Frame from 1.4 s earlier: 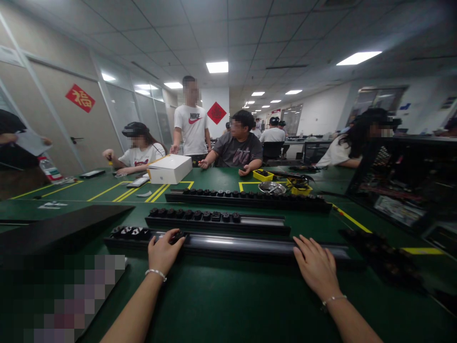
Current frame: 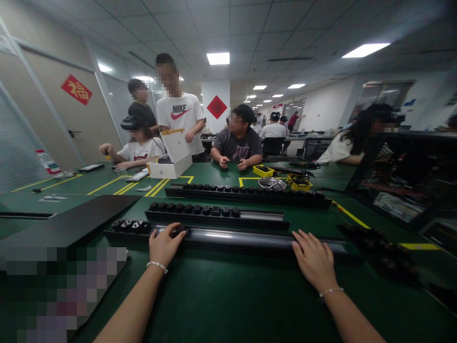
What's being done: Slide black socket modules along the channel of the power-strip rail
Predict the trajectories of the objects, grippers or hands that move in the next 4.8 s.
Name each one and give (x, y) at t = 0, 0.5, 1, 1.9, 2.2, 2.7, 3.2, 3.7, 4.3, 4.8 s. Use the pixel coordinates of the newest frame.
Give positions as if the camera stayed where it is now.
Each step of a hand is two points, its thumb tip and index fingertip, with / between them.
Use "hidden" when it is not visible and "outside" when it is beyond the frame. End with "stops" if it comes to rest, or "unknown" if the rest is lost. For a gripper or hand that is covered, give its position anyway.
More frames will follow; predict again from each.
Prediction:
black socket module: (179, 230) (179, 230) (180, 231) (182, 231) (183, 231) (183, 232) (185, 232) (187, 231) stops
left hand: (184, 231)/(181, 226) (184, 231)/(181, 226) (185, 231)/(182, 226) (187, 231)/(184, 226) (187, 232)/(184, 226) (187, 232)/(184, 226) (189, 232)/(186, 226) (191, 232)/(188, 226) (192, 232)/(185, 236) (193, 233)/(186, 235)

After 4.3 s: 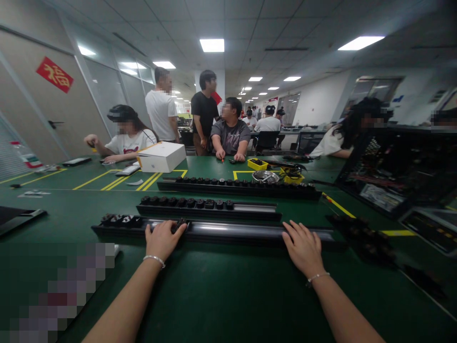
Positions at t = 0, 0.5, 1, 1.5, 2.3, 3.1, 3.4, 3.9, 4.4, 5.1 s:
black socket module: (181, 224) (183, 225) (185, 224) (189, 224) (193, 224) (196, 225) (196, 224) (197, 225) (200, 225) (201, 226)
left hand: (185, 225)/(178, 229) (186, 226)/(179, 228) (188, 226)/(181, 228) (189, 228)/(185, 228) (191, 229)/(188, 228) (192, 230)/(190, 228) (192, 231)/(191, 228) (193, 231)/(192, 229) stops

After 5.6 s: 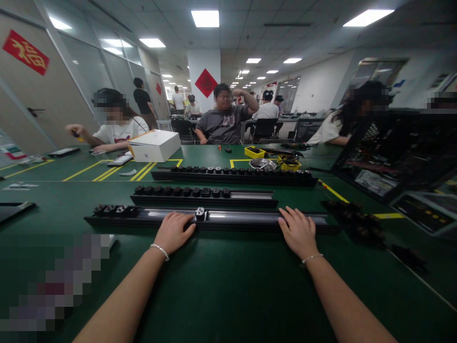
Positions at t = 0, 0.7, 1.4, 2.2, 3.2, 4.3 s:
black socket module: (201, 214) (202, 214) (205, 214) (207, 214) (209, 214) (214, 214)

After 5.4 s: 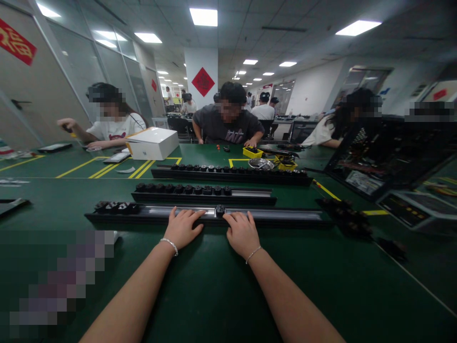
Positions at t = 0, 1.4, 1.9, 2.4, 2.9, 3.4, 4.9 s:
black socket module: (220, 211) (223, 210) (223, 210) (224, 211) (226, 211) (230, 210) (235, 212)
right hand: (230, 227)/(222, 217) (232, 227)/(225, 217) (232, 227)/(225, 217) (234, 227)/(227, 218) (236, 226)/(229, 218) (239, 226)/(232, 217) (242, 223)/(239, 219)

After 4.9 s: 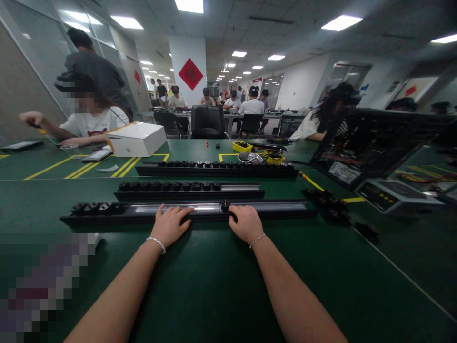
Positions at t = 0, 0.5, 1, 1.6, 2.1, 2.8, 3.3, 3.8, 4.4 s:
black socket module: (225, 206) (226, 206) (229, 206) (232, 205) (234, 205) (238, 204) (241, 204) (244, 205) (247, 205)
right hand: (232, 216)/(229, 213) (233, 215)/(230, 213) (235, 213)/(233, 214) (229, 206)/(231, 202) (230, 206)/(233, 202) (235, 206)/(238, 201) (237, 206)/(240, 201) (240, 206)/(243, 201) (243, 206)/(245, 201)

